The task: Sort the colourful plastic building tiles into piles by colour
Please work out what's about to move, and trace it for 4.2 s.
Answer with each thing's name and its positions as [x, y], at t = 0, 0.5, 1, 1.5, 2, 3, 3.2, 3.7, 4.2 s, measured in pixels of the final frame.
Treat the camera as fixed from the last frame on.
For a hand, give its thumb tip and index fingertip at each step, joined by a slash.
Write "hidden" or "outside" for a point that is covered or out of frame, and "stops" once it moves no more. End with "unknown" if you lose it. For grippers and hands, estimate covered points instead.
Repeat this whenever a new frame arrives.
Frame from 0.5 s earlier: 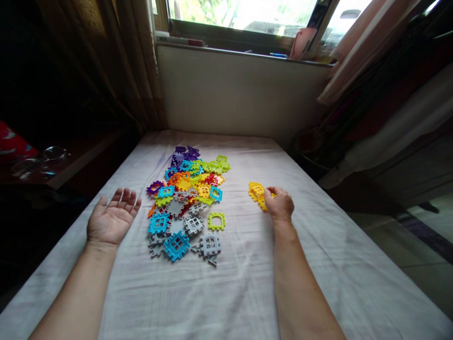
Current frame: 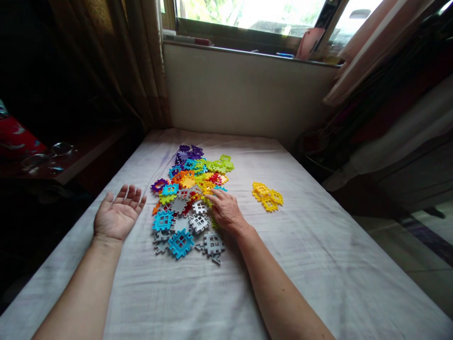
yellow window tile: [207, 187] [206, 191] [214, 189] [269, 189] [267, 192] [267, 192] [267, 192] hidden hidden
yellow plastic tile: hidden hidden hidden hidden [216, 190] [214, 191] [219, 193] [267, 192] hidden
right hand: [213, 207]/[204, 197] [212, 199]/[208, 190] [208, 196]/[211, 180] [263, 187]/[275, 183] [226, 188]/[223, 187] [212, 203]/[211, 203] [225, 199]/[221, 199] [267, 193]/[264, 191] [242, 186]/[239, 188]

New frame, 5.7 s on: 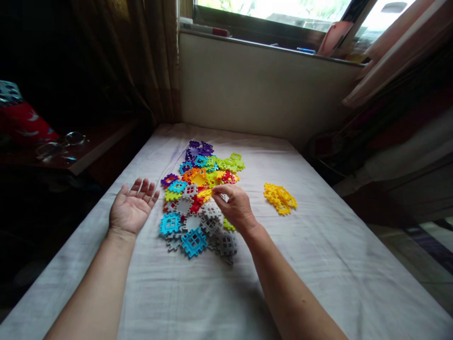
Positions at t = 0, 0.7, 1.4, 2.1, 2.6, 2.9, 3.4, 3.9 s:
yellow plastic tile: [206, 194] [286, 205] [283, 207] [283, 207] hidden hidden hidden hidden
yellow plastic tile: hidden [206, 196] [206, 196] [205, 196] [269, 190] [285, 197] [287, 202] [287, 202]
right hand: [214, 194]/[211, 194] [278, 207]/[278, 206] [249, 205]/[246, 206] [206, 199]/[208, 194] [274, 187]/[272, 187] [295, 191]/[292, 189] [256, 186]/[251, 183] [210, 195]/[209, 195]

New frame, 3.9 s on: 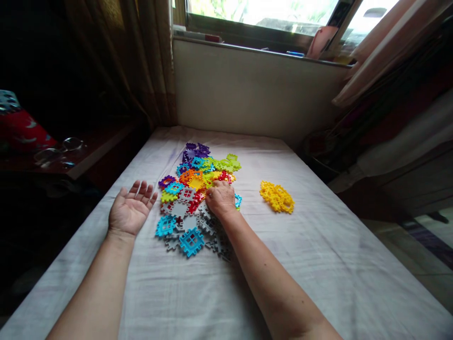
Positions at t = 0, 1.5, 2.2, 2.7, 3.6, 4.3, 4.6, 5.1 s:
yellow frame tile: [210, 187] [267, 177] [274, 189] [277, 193] hidden hidden hidden hidden
yellow window tile: hidden [217, 198] [217, 198] [217, 198] [218, 191] [277, 190] [277, 194] hidden
right hand: [207, 195]/[206, 195] [274, 181]/[272, 182] [278, 188]/[274, 182] [221, 206]/[221, 199] [220, 197]/[219, 198] [276, 191]/[277, 190] [229, 187]/[226, 186] [206, 190]/[204, 185]

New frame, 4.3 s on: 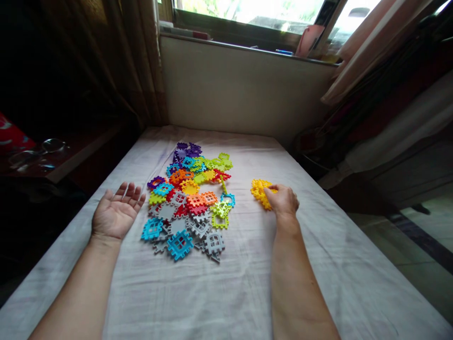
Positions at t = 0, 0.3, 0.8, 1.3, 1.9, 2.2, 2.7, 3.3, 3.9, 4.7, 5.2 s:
solid yellow tile: [190, 187] [190, 187] [188, 188] [261, 181] [262, 188] [267, 192] [267, 192] hidden hidden hidden hidden
yellow frame tile: hidden hidden hidden [187, 187] [187, 187] [187, 187] [189, 187] [235, 176] [264, 186] [267, 193] hidden
right hand: [266, 189]/[268, 189] [219, 187]/[217, 186] [196, 190]/[194, 186] [266, 180]/[266, 179] [265, 180]/[263, 180] [203, 190]/[200, 187] [190, 191]/[189, 187] [232, 182]/[233, 183] [259, 183]/[260, 184] [218, 183]/[215, 184] [216, 188]/[217, 180]

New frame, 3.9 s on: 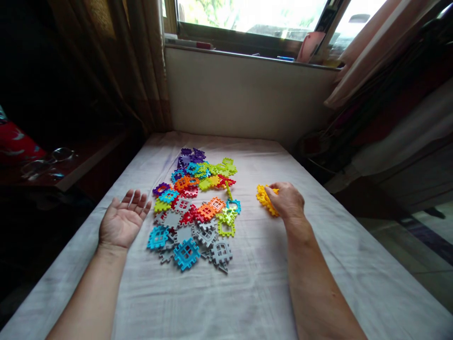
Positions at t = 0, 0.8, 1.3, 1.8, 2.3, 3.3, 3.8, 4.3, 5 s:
yellow plastic tile: hidden [218, 189] [218, 190] [260, 187] [263, 191] hidden hidden hidden hidden
heap of yellow tiles: [268, 199] [268, 199] [268, 199] [268, 199] [268, 199] [270, 195] [271, 172] [270, 162] [275, 166]
solid yellow tile: hidden hidden hidden [212, 182] [213, 182] [259, 190] [251, 170] [251, 170] [256, 165]
right hand: [266, 188]/[267, 189] [224, 188]/[221, 189] [221, 193]/[222, 186] [262, 187]/[261, 182] [218, 187]/[217, 181] [254, 199]/[267, 186] [259, 172]/[267, 166] [264, 160]/[272, 154] [250, 172]/[250, 169]

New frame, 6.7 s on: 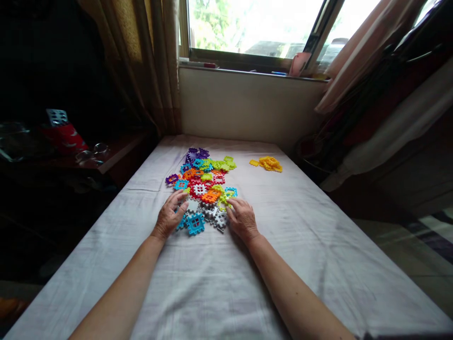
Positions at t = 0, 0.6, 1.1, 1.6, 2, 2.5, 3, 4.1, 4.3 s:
grey window tile: [219, 219] [225, 219] [245, 206] [251, 206] [255, 206] stops
grey triangular tile: hidden hidden [217, 224] [217, 224] [217, 223] [240, 203] [252, 200] [257, 201] [257, 201]
blue window tile: [181, 221] [180, 216] [178, 211] [165, 208] stops
left hand: [187, 203]/[187, 195] [197, 221]/[196, 212] [178, 206]/[177, 205] [163, 203]/[160, 198] [170, 205]/[169, 201] stops
right hand: [227, 208]/[224, 202] [223, 224]/[222, 213] [251, 201]/[249, 209] [255, 201]/[253, 200] [215, 230]/[220, 224] [242, 208]/[243, 206] [254, 205]/[256, 202] [206, 205]/[216, 204] [206, 205]/[216, 203]

